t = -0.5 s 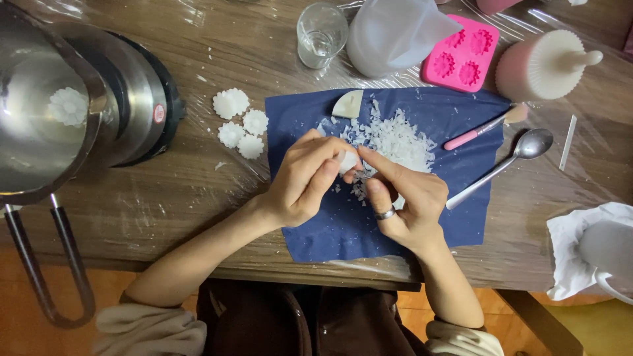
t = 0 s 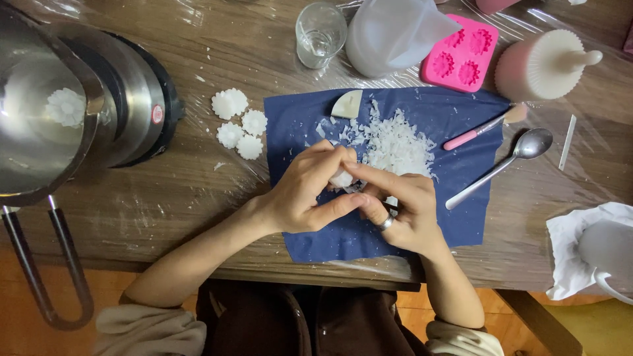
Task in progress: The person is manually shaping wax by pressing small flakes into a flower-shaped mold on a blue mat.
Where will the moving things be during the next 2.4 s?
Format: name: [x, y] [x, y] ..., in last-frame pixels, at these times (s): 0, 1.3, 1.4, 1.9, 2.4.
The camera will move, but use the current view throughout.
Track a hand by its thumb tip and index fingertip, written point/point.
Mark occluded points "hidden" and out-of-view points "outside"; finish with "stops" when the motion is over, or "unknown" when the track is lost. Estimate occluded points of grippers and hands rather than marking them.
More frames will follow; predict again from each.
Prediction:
small white wax piece: [341, 178] [343, 184] [343, 186] [341, 192] [340, 194]
left hand: [363, 196]/[347, 182] [370, 204]/[350, 186] [368, 204]/[350, 186] [367, 206]/[350, 189] [365, 193]/[348, 195]
right hand: [358, 196]/[349, 168] [358, 197]/[348, 169] [357, 198]/[348, 173] [358, 200]/[345, 184] [360, 196]/[346, 187]

